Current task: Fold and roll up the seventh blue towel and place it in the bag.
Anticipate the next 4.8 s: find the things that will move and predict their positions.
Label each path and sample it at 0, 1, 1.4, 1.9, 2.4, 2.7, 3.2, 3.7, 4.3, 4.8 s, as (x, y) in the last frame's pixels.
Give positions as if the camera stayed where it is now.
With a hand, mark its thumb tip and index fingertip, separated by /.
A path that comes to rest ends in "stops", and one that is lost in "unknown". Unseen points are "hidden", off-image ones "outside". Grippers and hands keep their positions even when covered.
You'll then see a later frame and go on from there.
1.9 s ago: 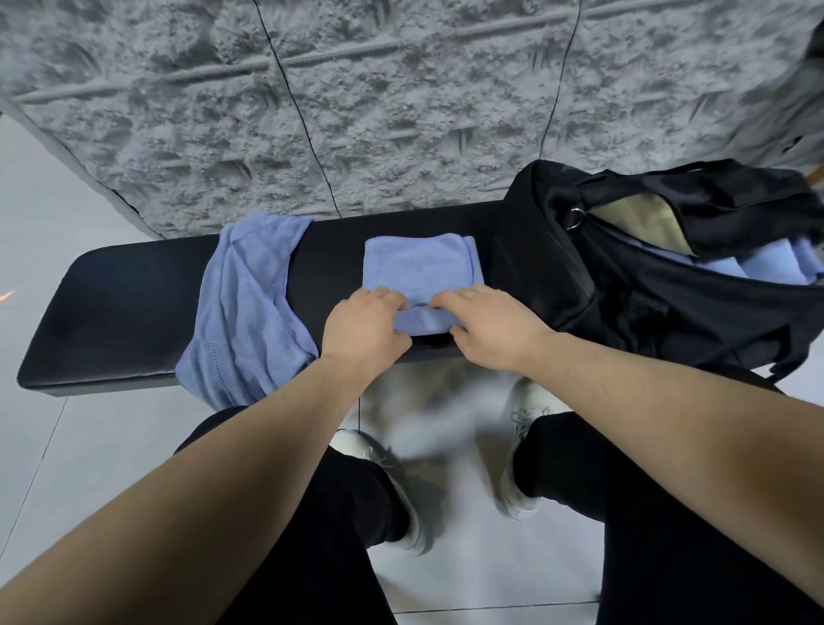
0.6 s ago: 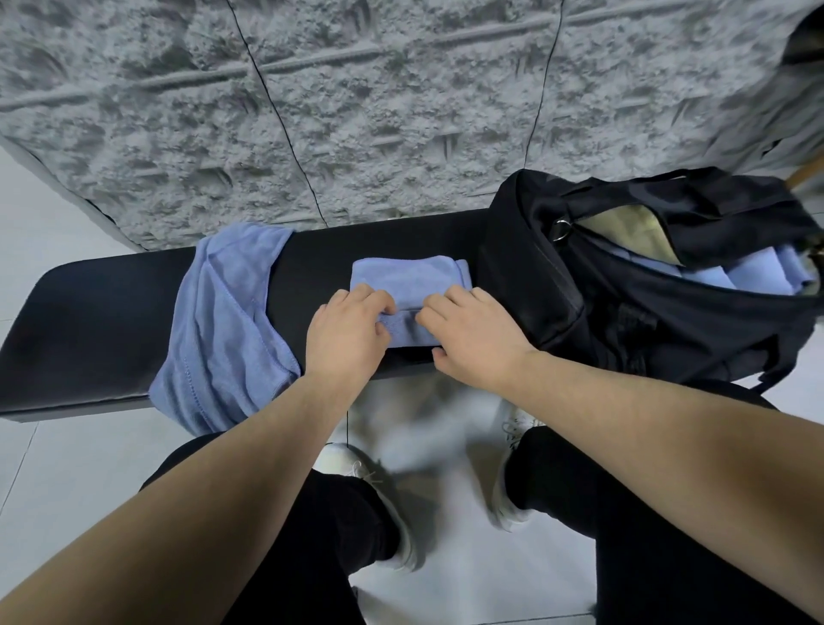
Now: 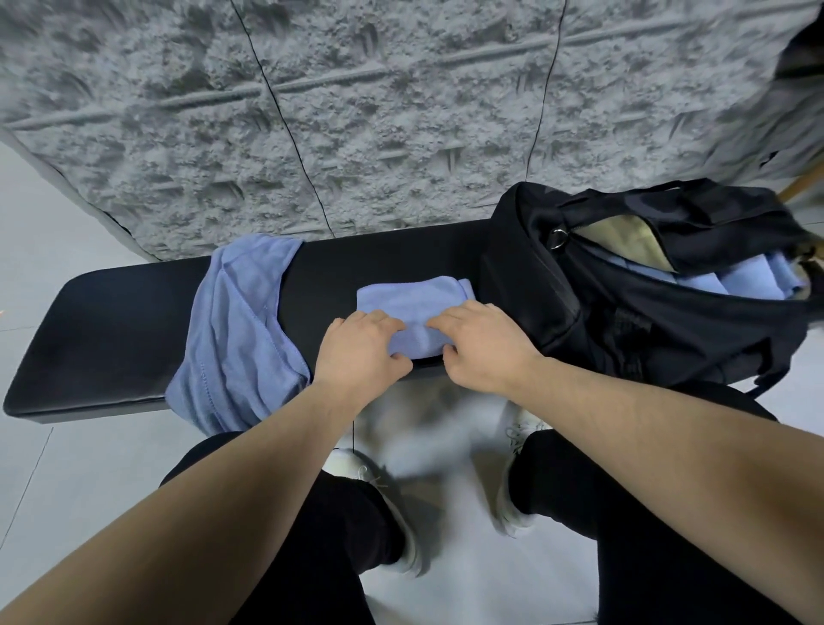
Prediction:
blue towel: (415, 313) (416, 317) (415, 317) (420, 328) (415, 327) (413, 327) (412, 335) (411, 322) (406, 311) (403, 285)
left hand: (398, 346)/(402, 323) (383, 338)/(392, 332) (403, 347)/(398, 338) (401, 351)/(406, 328) (402, 332)/(412, 332) (396, 326)/(402, 313) (400, 351)/(397, 305) (403, 325)/(403, 305) (385, 308)/(384, 284) (424, 295)/(402, 280)
right hand: (451, 341)/(429, 327) (448, 321)/(431, 321) (457, 359)/(443, 336) (449, 345)/(428, 324) (435, 334)/(428, 311) (443, 351)/(431, 325) (442, 341)/(425, 314) (431, 335)/(421, 307) (426, 329)/(420, 289) (420, 322)/(428, 268)

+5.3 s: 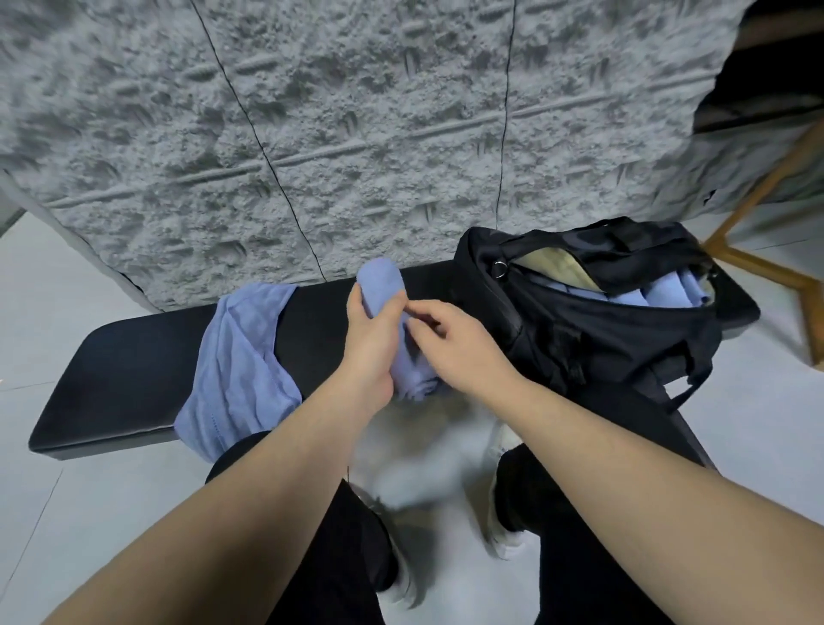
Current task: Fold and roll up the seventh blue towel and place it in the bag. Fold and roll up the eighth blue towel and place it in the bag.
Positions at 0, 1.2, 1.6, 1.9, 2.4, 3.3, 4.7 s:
blue towel: (399, 332) (675, 290) (666, 303) (615, 274) (536, 260) (511, 295) (508, 250)
black duffel bag: (586, 307) (586, 307) (574, 318) (572, 317) (585, 301) stops
left hand: (401, 292)/(363, 281) (590, 251)/(588, 264) (557, 282)/(571, 212) (559, 274)/(542, 260) (522, 313)/(521, 314) (474, 293)/(469, 298) (483, 293)/(496, 285)
right hand: (407, 324)/(399, 304) (656, 243)/(656, 269) (626, 267)/(622, 300) (585, 235)/(584, 252) (531, 224)/(521, 235) (498, 260)/(509, 269) (506, 247)/(522, 239)

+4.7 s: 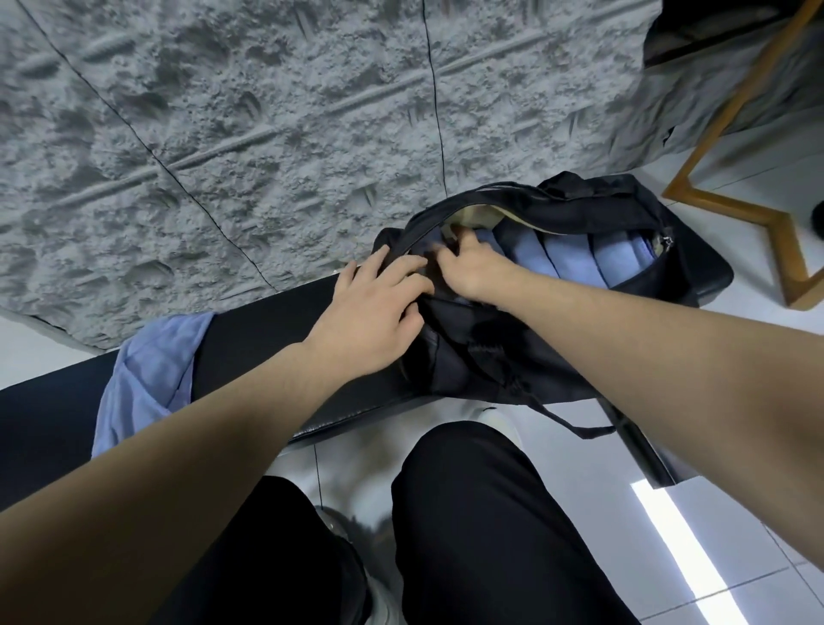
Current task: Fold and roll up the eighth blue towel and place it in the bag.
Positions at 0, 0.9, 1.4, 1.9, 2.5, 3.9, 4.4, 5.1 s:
blue towel: (440, 245) (437, 268) stops
blue towel: (151, 376) (151, 376) (151, 376) (156, 426) (174, 390) (296, 350) (299, 362) (297, 373)
left hand: (411, 307)/(429, 293) (294, 400)/(312, 385) (178, 443)/(144, 420) (107, 418)/(122, 409) (186, 379)/(175, 365) (180, 387)/(162, 347) (242, 351)/(254, 366) (202, 378)/(200, 357)
right hand: (437, 242)/(458, 227) (290, 362)/(309, 382) (238, 397)/(229, 403) (225, 389)/(217, 393) (216, 345)/(211, 354) (281, 317)/(284, 319) (291, 321)/(289, 335) (320, 326)/(318, 334)

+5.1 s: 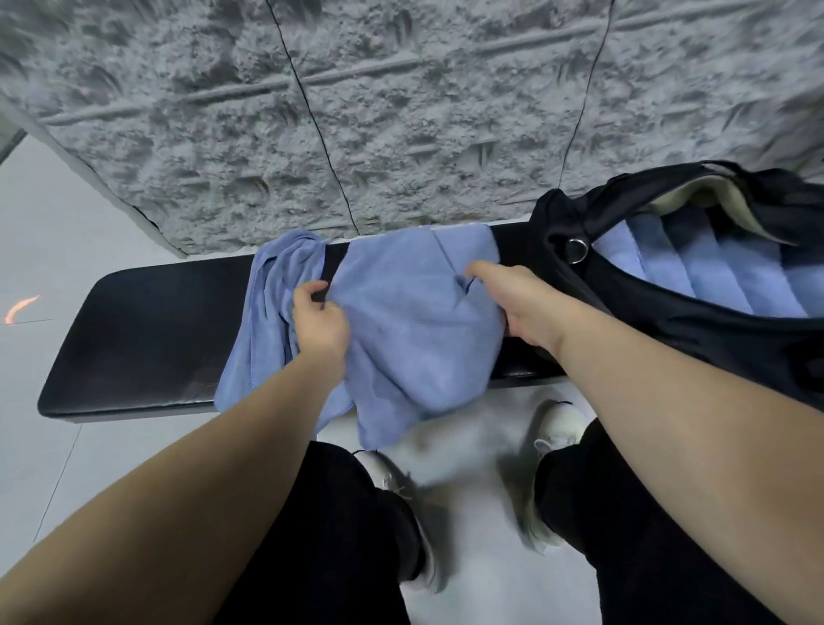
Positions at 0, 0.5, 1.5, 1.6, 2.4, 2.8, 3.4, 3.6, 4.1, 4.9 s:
blue towel: (415, 322) (432, 327) (459, 357) (462, 353) (455, 368) (477, 355) (466, 349) (465, 353) (476, 376) (473, 383)
left hand: (328, 305)/(327, 283) (405, 371)/(417, 324) (397, 371)/(414, 372) (411, 401)/(436, 392) (352, 337)/(341, 328) (442, 463)/(432, 370) (380, 404)/(365, 417) (439, 451)/(411, 378) (404, 425)/(379, 452) (410, 436)/(396, 433)
right hand: (463, 280)/(459, 288) (474, 320)/(467, 329) (538, 332)/(520, 330) (543, 332)/(531, 332) (559, 476)/(534, 385) (623, 387)/(614, 387) (574, 409)/(564, 393) (592, 403)/(583, 385) (552, 463)/(544, 419) (558, 442)/(558, 426)

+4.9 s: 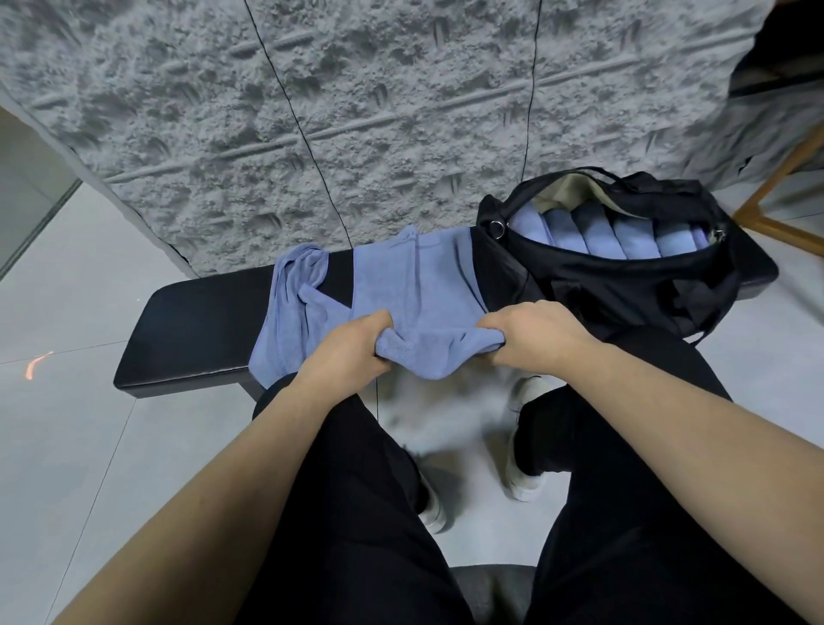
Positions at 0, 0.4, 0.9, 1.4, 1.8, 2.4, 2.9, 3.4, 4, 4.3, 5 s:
blue towel: (425, 309) (426, 307) (427, 319) (418, 307) (414, 299) (414, 298) (413, 298) (413, 301) (417, 308) (414, 307) (405, 296)
left hand: (387, 350)/(377, 346) (396, 360)/(384, 363) (404, 348)/(389, 349) (381, 283)/(380, 297) (362, 273)/(360, 277) (353, 271)/(360, 281) (345, 263)/(350, 271) (340, 257)/(339, 267) (346, 265)/(349, 271) (338, 263)/(340, 265) (324, 254)/(334, 244)
right hand: (482, 343)/(485, 338) (495, 347)/(495, 340) (480, 337)/(475, 319) (457, 271)/(467, 282) (440, 263)/(454, 252) (455, 235)/(456, 243) (466, 231)/(465, 239) (459, 224)/(462, 224) (458, 247)/(458, 245) (458, 249)/(456, 246) (459, 240)/(461, 241)

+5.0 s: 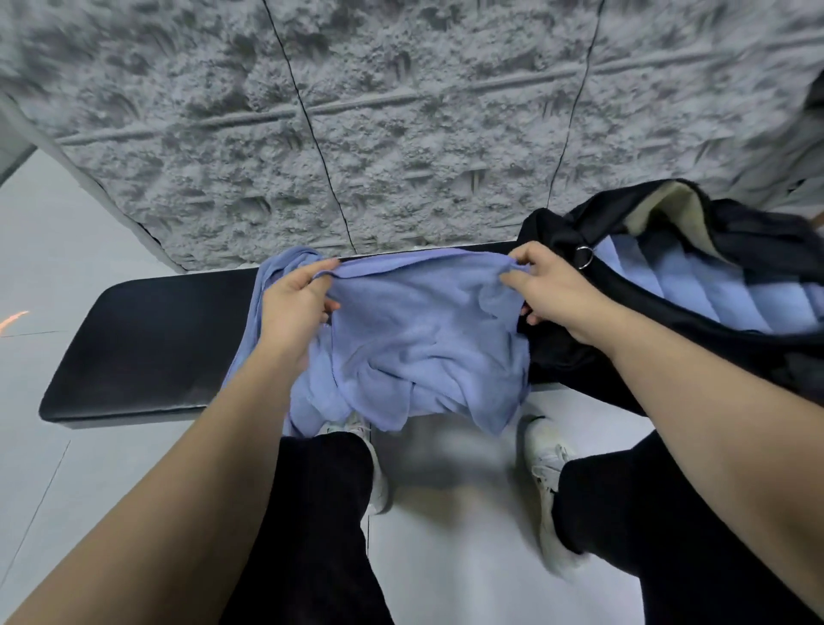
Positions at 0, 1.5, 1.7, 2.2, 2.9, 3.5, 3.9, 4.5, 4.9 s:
blue towel: (427, 338) (416, 363) (413, 335) (397, 161) (407, 313) (414, 353) (409, 326) (414, 324) (399, 324)
left hand: (323, 274)/(338, 261) (256, 287)/(254, 286) (250, 247)/(247, 243) (211, 93)/(202, 91) (292, 383)/(299, 381) (307, 354)/(308, 359) (313, 283)/(317, 295) (331, 286)/(330, 280) (446, 269)/(449, 285)
right hand: (503, 270)/(506, 271) (581, 268)/(565, 245) (570, 211)/(562, 217) (573, 48)/(582, 55) (526, 355)/(520, 356) (515, 346)/(514, 353) (506, 270)/(499, 276) (484, 276)/(493, 260) (458, 272)/(468, 247)

